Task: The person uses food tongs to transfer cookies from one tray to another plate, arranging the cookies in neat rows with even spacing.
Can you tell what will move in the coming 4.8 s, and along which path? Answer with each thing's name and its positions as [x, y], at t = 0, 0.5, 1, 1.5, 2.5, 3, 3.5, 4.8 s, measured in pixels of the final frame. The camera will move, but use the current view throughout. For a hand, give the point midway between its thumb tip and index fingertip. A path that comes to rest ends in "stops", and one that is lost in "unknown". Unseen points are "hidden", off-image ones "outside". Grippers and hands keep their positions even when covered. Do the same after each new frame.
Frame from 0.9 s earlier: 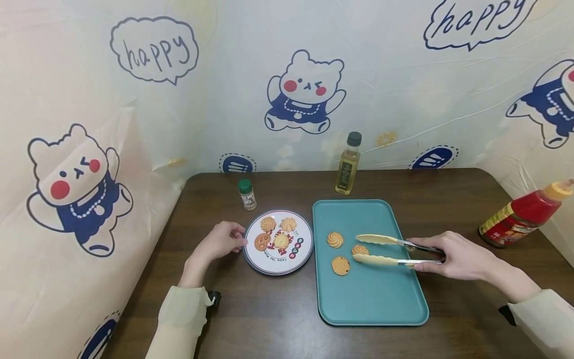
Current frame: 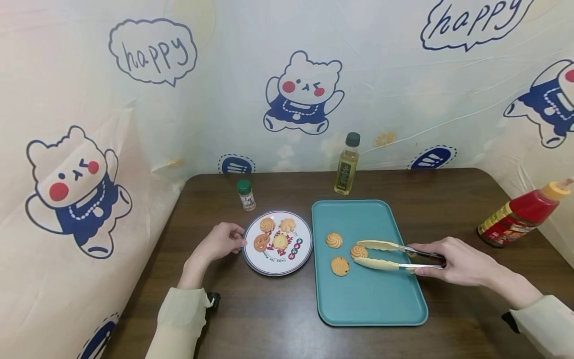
yellow-tipped metal tongs: [400, 257] [400, 256] [401, 255] [395, 245] [360, 230] [347, 230] [337, 231] [329, 233]
swirled butter cookie: [360, 252] [359, 251] [360, 249] [356, 241] [324, 231] [312, 233] [304, 236] [300, 238]
right hand: [404, 261] [404, 260] [406, 259] [401, 249] [366, 234] [351, 231] [339, 232] [331, 232]

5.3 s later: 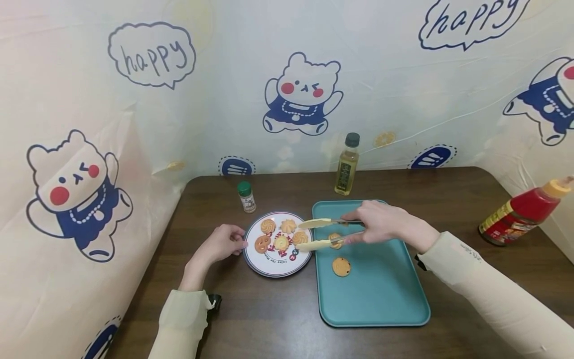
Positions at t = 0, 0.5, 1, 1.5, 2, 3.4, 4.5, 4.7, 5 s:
yellow-tipped metal tongs: [332, 232] [340, 227] [357, 232] [368, 239] [369, 241] [370, 241] [351, 236] [344, 237] [330, 240]
swirled butter cookie: [335, 240] [335, 240] [335, 240] [335, 240] [335, 240] [335, 239] [314, 236] [307, 239] [293, 244]
right hand: [334, 231] [342, 229] [360, 232] [371, 240] [373, 242] [374, 244] [355, 237] [347, 238] [333, 242]

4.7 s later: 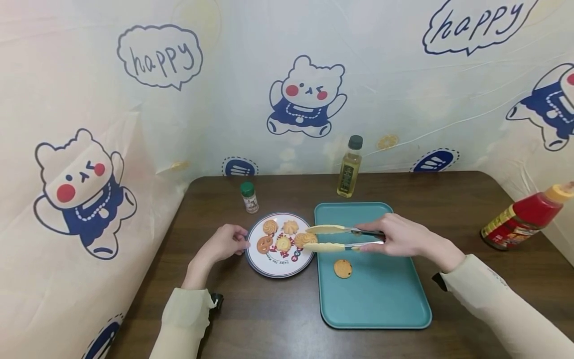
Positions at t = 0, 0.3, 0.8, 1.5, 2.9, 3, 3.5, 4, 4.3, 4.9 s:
yellow-tipped metal tongs: [346, 238] [333, 241] [317, 248] [306, 254] [305, 252] [306, 252] [317, 248] [342, 245] [357, 249] [375, 263]
swirled butter cookie: [309, 240] [296, 245] [283, 254] [272, 261] stops
right hand: [350, 240] [336, 243] [319, 250] [307, 255] [306, 253] [307, 252] [320, 248] [345, 247] [360, 251] [378, 264]

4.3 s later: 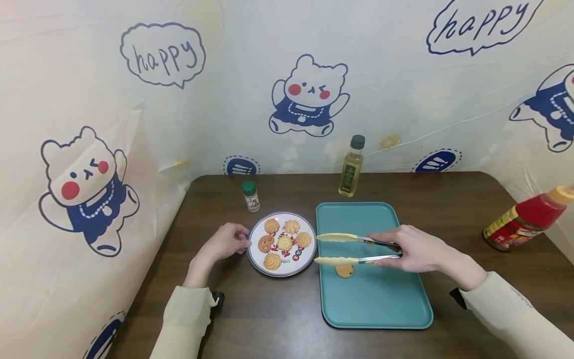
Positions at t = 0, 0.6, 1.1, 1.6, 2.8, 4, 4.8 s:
yellow-tipped metal tongs: [359, 249] [377, 263] [383, 268] [384, 269] [382, 261] [357, 246] [335, 249]
flat round cookie with dark chips: [344, 269] [344, 269] [344, 269] [343, 267] [342, 260] [317, 249] [300, 256]
right hand: [362, 251] [380, 265] [388, 272] [389, 272] [387, 265] [360, 248] [337, 249]

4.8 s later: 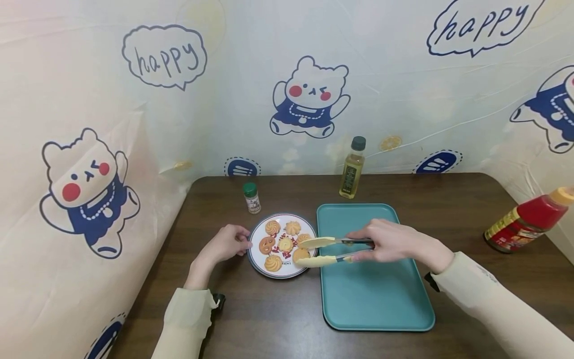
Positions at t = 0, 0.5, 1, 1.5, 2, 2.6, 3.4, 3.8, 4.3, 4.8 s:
yellow-tipped metal tongs: [336, 250] [330, 251] [328, 252] [329, 252] [330, 249] [346, 229] [410, 213] [426, 214] [431, 226] [431, 229]
right hand: [338, 251] [331, 253] [329, 252] [329, 251] [331, 248] [349, 230] [411, 218] [430, 225] [433, 234] [434, 239]

